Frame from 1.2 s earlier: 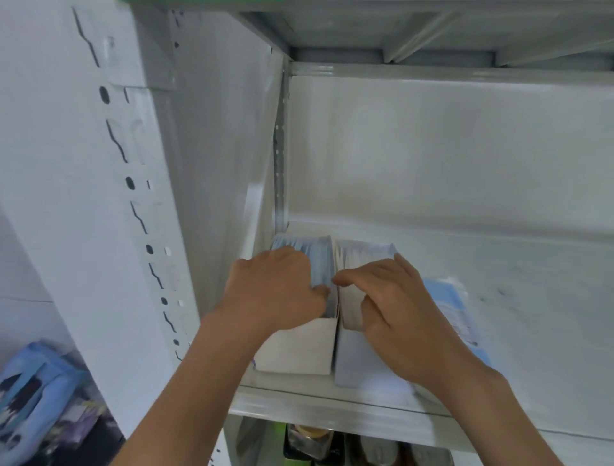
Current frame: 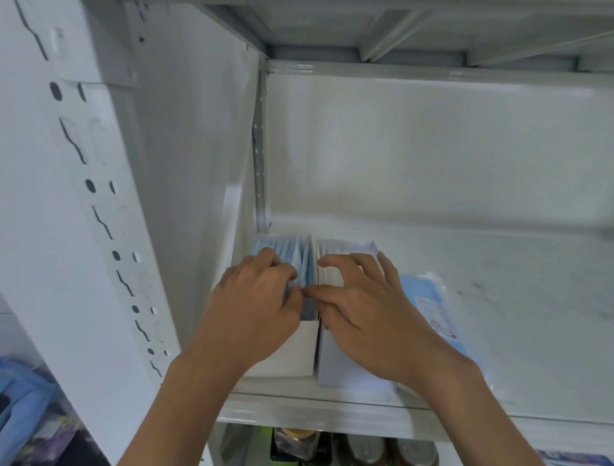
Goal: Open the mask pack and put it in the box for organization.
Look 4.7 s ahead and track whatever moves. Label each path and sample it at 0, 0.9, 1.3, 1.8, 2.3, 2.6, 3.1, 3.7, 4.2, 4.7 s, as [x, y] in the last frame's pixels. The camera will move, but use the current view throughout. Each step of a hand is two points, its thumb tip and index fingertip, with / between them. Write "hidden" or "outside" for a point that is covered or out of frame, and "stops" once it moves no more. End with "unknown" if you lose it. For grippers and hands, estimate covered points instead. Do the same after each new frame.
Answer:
plastic pack of blue masks: [434, 322] [434, 322] [434, 322] [434, 322] [434, 322] [434, 322] [434, 332] [427, 332] [421, 331] [419, 332]
left hand: [294, 282]/[294, 283] [318, 287]/[295, 310] [311, 304]/[296, 304] [315, 290]/[311, 284] [296, 283]/[280, 259] [290, 276]/[284, 262] [345, 348]/[342, 302] [344, 359]/[347, 307] [337, 343]/[343, 304] [335, 346]/[333, 336]
right hand: [328, 297]/[296, 291] [326, 292]/[329, 277] [326, 295]/[325, 283] [333, 289]/[322, 282] [368, 293]/[374, 262] [365, 290]/[370, 257] [419, 317]/[440, 295] [411, 314]/[429, 291] [407, 310]/[423, 292] [410, 309]/[424, 292]

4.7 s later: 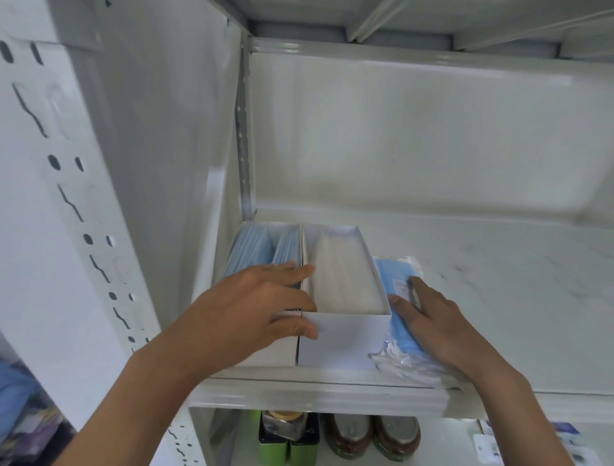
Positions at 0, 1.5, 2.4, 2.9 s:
plastic pack of blue masks: [403, 313] [398, 365] stops
left hand: [321, 329]/[319, 320] [337, 290]/[342, 289] [322, 272]/[334, 276] [336, 264]/[319, 252]
right hand: [395, 293]/[408, 276] [338, 286]/[331, 269] [347, 282]/[341, 263] [352, 278]/[346, 254]

